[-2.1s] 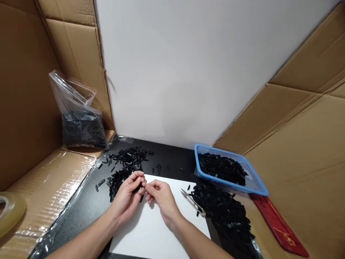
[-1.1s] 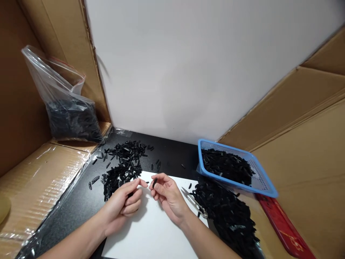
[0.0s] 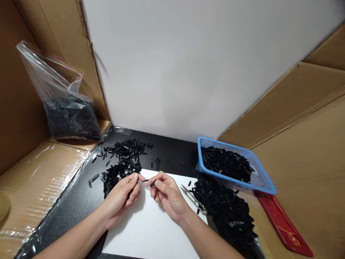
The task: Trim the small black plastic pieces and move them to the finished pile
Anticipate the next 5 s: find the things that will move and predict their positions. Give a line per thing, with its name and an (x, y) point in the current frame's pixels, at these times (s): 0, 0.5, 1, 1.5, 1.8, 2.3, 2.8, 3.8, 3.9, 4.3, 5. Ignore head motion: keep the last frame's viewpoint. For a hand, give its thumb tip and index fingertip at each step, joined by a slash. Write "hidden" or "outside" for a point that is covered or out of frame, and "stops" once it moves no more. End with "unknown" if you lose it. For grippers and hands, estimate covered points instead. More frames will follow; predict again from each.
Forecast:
small black plastic piece: hidden hidden (148, 182) (149, 183) (152, 180) (157, 183) (159, 184) hidden hidden hidden hidden
left hand: (140, 173)/(145, 181) (145, 178)/(147, 183) (149, 182)/(147, 189) (150, 183)/(149, 193) (147, 184)/(148, 180) (148, 181)/(152, 178) (149, 184)/(151, 174) (145, 188)/(149, 178) (147, 186)/(149, 178) (149, 184)/(148, 177) (138, 172)/(141, 184)
right hand: (154, 180)/(154, 183) (155, 181)/(155, 180) (155, 183)/(154, 180) (150, 181)/(149, 182) (154, 177)/(153, 180) (156, 179)/(154, 183) (158, 174)/(156, 185) (153, 176)/(149, 177) (153, 177)/(149, 177) (156, 176)/(155, 185) (155, 177)/(149, 178)

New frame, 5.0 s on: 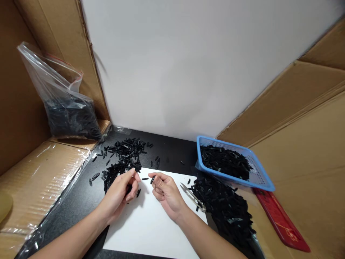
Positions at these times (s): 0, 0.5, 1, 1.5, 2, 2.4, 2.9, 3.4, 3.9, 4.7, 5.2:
small black plastic piece: hidden hidden hidden hidden (144, 177) (145, 176) (146, 178) (148, 181) (151, 179) hidden hidden
left hand: (138, 170)/(140, 181) (144, 176)/(147, 173) (146, 179)/(150, 171) (144, 176)/(147, 173) (147, 177)/(145, 182) (148, 178)/(145, 188) (148, 178)/(147, 189) (151, 182)/(147, 192) (146, 183)/(146, 170) (150, 187)/(149, 171) (144, 178)/(140, 163)
right hand: (155, 174)/(149, 176) (155, 176)/(150, 177) (143, 185)/(141, 186) (151, 178)/(147, 174) (155, 175)/(153, 177) (155, 176)/(150, 176) (157, 173)/(153, 175) (153, 173)/(149, 181) (154, 175)/(149, 176) (147, 179)/(145, 183) (155, 175)/(150, 176)

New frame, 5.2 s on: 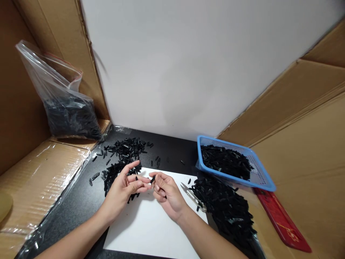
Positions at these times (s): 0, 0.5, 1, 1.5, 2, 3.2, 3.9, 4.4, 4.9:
left hand: (145, 178)/(140, 163) (146, 178)/(148, 173) (152, 188)/(149, 172) (139, 192)/(139, 189) (142, 186)/(138, 186) (138, 169)/(139, 168) (146, 179)/(141, 182) (142, 175)/(142, 169) (143, 178)/(144, 172)
right hand: (155, 175)/(150, 175) (157, 172)/(156, 184) (147, 179)/(146, 184) (151, 177)/(148, 179) (152, 177)/(148, 180) (151, 174)/(149, 178) (146, 181)/(142, 182) (154, 173)/(152, 174) (154, 173)/(151, 178)

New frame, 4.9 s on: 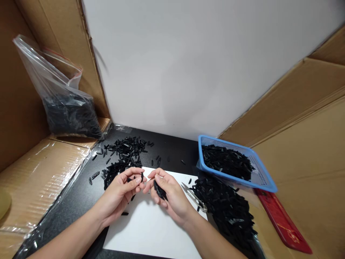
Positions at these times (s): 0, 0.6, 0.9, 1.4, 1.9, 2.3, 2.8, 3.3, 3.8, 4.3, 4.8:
small black plastic piece: (142, 177) (144, 180) (146, 183) (151, 180) (151, 181) (151, 180) (150, 181) (148, 181) hidden hidden hidden
handful of black plastic pieces: (160, 191) (160, 187) (160, 185) hidden hidden hidden hidden hidden hidden hidden (164, 184)
left hand: (144, 178)/(144, 172) (147, 180)/(147, 176) (148, 182)/(146, 179) (146, 177)/(144, 177) (146, 181)/(147, 170) (146, 179)/(147, 175) (146, 180)/(147, 176) (147, 180)/(143, 178) (146, 180)/(141, 177) (145, 184)/(144, 183) (148, 183)/(144, 179)
right hand: (154, 172)/(151, 178) (152, 174)/(148, 180) (148, 179)/(148, 184) (153, 176)/(149, 178) (153, 177)/(149, 177) (153, 178)/(149, 177) (153, 178)/(148, 176) (149, 180)/(147, 178) (150, 182)/(147, 181) (152, 183)/(148, 187) (153, 181)/(152, 184)

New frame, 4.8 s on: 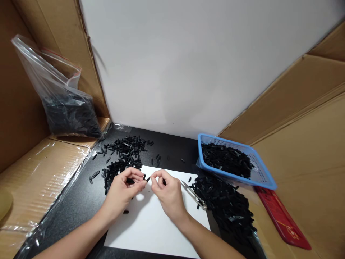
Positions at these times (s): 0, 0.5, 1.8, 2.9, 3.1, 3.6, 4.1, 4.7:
left hand: (148, 182)/(144, 177) (149, 180)/(143, 177) (145, 175)/(148, 175) (147, 179)/(148, 172) (147, 179)/(148, 170) (149, 183)/(150, 171) (135, 189)/(139, 186) (139, 176)/(140, 180)
right hand: (153, 179)/(152, 182) (155, 171)/(157, 180) (156, 171)/(153, 173) (156, 169)/(154, 177) (157, 169)/(156, 176) (147, 176)/(148, 184) (161, 163)/(161, 168) (156, 162)/(155, 164)

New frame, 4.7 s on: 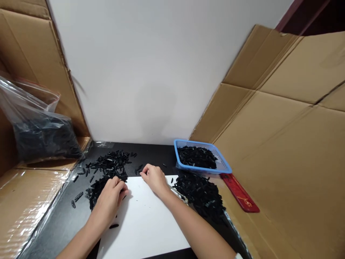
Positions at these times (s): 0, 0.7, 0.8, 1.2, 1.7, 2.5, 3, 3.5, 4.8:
small black plastic piece: hidden (141, 198) (140, 199) (142, 201) (144, 200) (147, 196) (143, 199) (145, 198) (146, 201)
handful of black plastic pieces: hidden hidden hidden (159, 205) (161, 206) (163, 207) (157, 211) (161, 207) (163, 212)
left hand: (127, 189)/(128, 194) (140, 196)/(140, 195) (139, 197)/(140, 196) (141, 200)/(141, 199) (138, 193)/(139, 195) (140, 197)/(144, 198) (140, 196)/(141, 202) (137, 199)/(141, 196) (140, 198)/(144, 197)
right hand: (142, 173)/(142, 176) (154, 189)/(148, 189) (156, 190)/(147, 186) (143, 201)/(142, 200) (145, 202)/(146, 204) (149, 199)/(148, 201) (147, 204)/(142, 210) (148, 199)/(146, 204) (149, 205)/(145, 208)

